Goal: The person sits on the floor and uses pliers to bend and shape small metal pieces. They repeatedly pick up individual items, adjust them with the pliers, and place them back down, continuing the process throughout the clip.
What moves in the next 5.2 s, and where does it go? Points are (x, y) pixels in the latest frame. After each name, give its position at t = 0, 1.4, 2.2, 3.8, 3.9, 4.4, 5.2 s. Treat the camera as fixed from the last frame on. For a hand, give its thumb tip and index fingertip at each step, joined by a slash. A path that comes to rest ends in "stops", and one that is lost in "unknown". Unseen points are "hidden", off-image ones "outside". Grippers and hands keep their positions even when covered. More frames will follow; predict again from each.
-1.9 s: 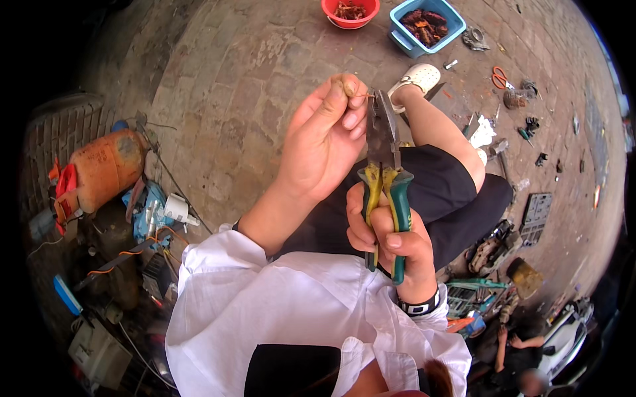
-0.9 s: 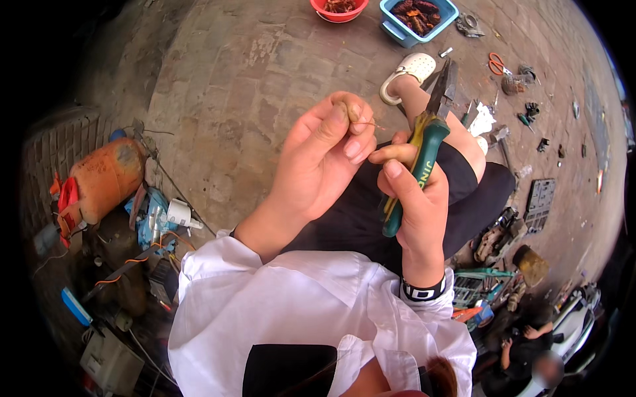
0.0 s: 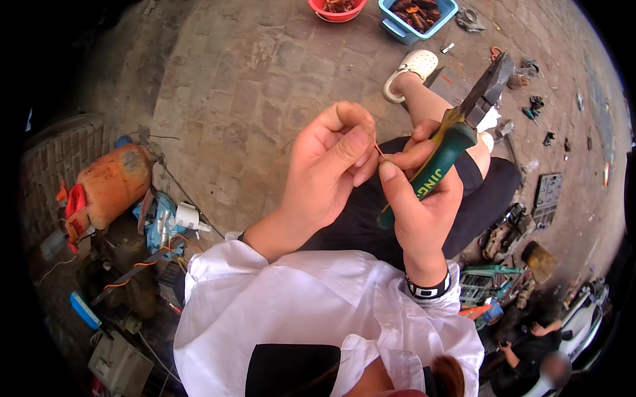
green and yellow pliers: (456, 129) (466, 146) (463, 142) (455, 130) (452, 130) (448, 144) (390, 186)
thin copper wire: (379, 151) (390, 152) (384, 150) (405, 141) (405, 143) (363, 133) (361, 123)
left hand: (364, 131)/(365, 137) (384, 155)/(387, 154) (373, 152)/(373, 151) (373, 157)/(400, 156) (377, 159)/(404, 161) (355, 135)/(365, 138) (350, 134)/(348, 136)
right hand: (381, 169)/(389, 165) (395, 175)/(406, 169) (392, 163)/(402, 160) (436, 152)/(427, 146) (432, 150)/(423, 148) (402, 183)/(406, 181) (368, 228)/(380, 221)

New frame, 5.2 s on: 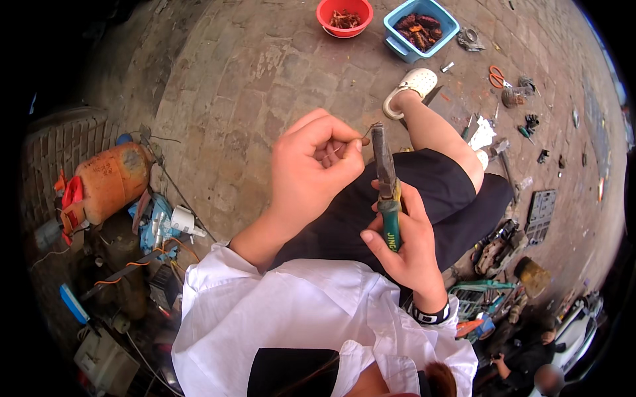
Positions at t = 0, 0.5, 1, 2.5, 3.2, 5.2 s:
green and yellow pliers: (389, 197) (394, 201) (402, 194) (376, 203) (408, 166) (482, 159)
thin copper wire: (364, 136) (369, 146) (361, 129) (351, 148) (357, 168) (431, 173)
left hand: (354, 146)/(352, 147) (364, 152)/(361, 153) (348, 139)/(353, 132) (355, 154)/(341, 156) (350, 172)/(347, 176) unknown
right hand: (366, 236)/(378, 230) (369, 246)/(380, 245) (374, 235)/(389, 239) (353, 247)/(369, 249) (370, 208)/(367, 186) (446, 172)/(448, 161)

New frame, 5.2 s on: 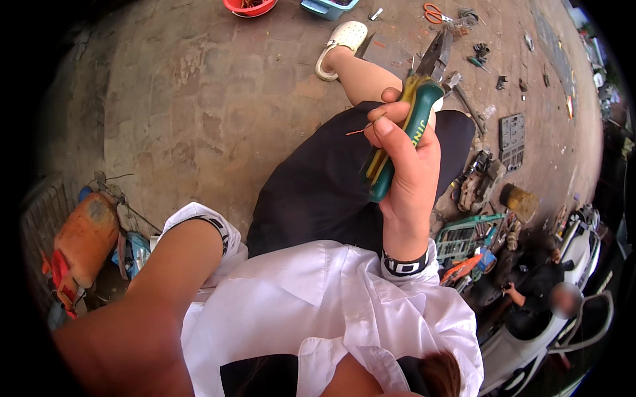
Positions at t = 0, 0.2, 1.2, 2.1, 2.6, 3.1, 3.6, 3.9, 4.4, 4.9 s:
green and yellow pliers: (419, 97) (414, 93) (409, 102) (388, 108) (402, 105) (364, 107) (373, 104) (356, 115) (332, 160) (317, 173)
thin copper wire: (360, 130) (352, 135) (333, 140) (308, 152) (326, 158) (296, 158) (306, 153) (313, 161) (247, 115) (262, 116)
right hand: (378, 124)/(377, 110) (371, 127)/(371, 112) (342, 143)/(348, 131) (319, 165)/(327, 153) (343, 153)/(349, 146) (312, 170)/(313, 156) (326, 162)/(330, 161) (318, 165)/(324, 166) (323, 208)/(325, 199) (315, 214)/(318, 205)

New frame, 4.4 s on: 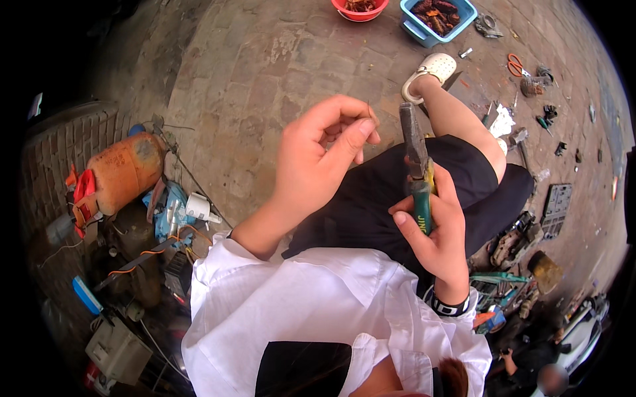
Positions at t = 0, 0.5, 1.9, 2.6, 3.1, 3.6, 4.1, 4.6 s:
green and yellow pliers: (419, 179) (402, 186) (401, 200) (400, 199) (410, 170) (457, 138) (470, 145) (459, 144)
thin copper wire: (370, 113) (375, 119) (372, 141) (369, 144) (387, 206) (397, 181) (402, 181) (399, 172)
left hand: (369, 124)/(371, 124) (362, 130)/(361, 122) (362, 149)/(368, 148) (356, 150)/(359, 143) (373, 205)/(378, 203) (380, 185)/(389, 182) (379, 181)/(390, 177) (374, 180)/(385, 174)
right hand: (399, 219)/(403, 211) (388, 221)/(395, 215) (387, 239)/(399, 235) (389, 233)/(399, 226) (391, 204)/(401, 215) (401, 176)/(400, 155) (412, 183)/(411, 171) (416, 165)/(417, 152)

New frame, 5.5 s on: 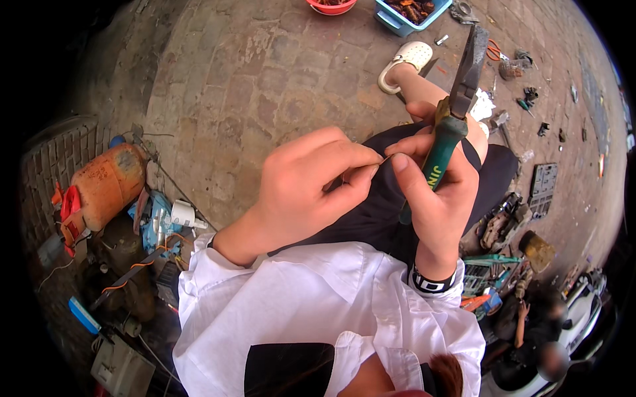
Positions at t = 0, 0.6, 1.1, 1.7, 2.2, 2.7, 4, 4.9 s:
green and yellow pliers: (450, 123) (450, 123) (437, 123) (441, 122) (444, 124) (443, 122) (450, 124) (472, 135)
thin copper wire: (385, 159) (387, 154) (383, 156) (385, 159) (386, 159) (383, 155) (392, 162) (402, 162)
left hand: (358, 167)/(371, 158) (369, 164)/(373, 155) (365, 160)/(371, 150) (366, 157)/(377, 148) (366, 156)/(377, 150) (369, 160)/(373, 155) (378, 171)/(386, 178) (389, 174)/(396, 163)
right hand: (396, 162)/(397, 151) (400, 158)/(400, 150) (397, 161)/(392, 153) (392, 166)/(393, 156) (392, 167)/(394, 154) (390, 161)/(392, 150) (406, 153)/(400, 151) (414, 153)/(411, 149)

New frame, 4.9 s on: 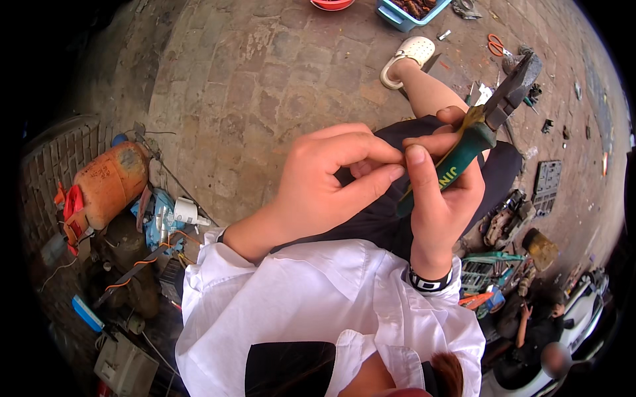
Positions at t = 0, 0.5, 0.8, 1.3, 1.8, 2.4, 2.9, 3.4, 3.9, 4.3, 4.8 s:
green and yellow pliers: (475, 131) (438, 123) (457, 120) (457, 119) (450, 118) (445, 115) (438, 117) (442, 116) (441, 116) (435, 117) (442, 116)
thin copper wire: (403, 159) (407, 165) (396, 156) (394, 156) (393, 156) (388, 153) stops
left hand: (390, 170)/(397, 159) (388, 180)/(394, 175) (376, 166)/(383, 159) (374, 165)/(379, 156) (376, 169)/(379, 162) (371, 161)/(375, 158) (373, 158)/(375, 160) (377, 160)/(377, 159) (377, 156)/(377, 159) stops
right hand: (415, 149)/(413, 145) (424, 153)/(407, 156) (402, 160)/(400, 145) (398, 158)/(399, 151) (396, 161)/(397, 154) (392, 155)/(393, 150) (390, 155)/(389, 151) (391, 154)/(392, 148) (390, 156)/(391, 150) (392, 153)/(388, 137) (394, 152)/(391, 142)

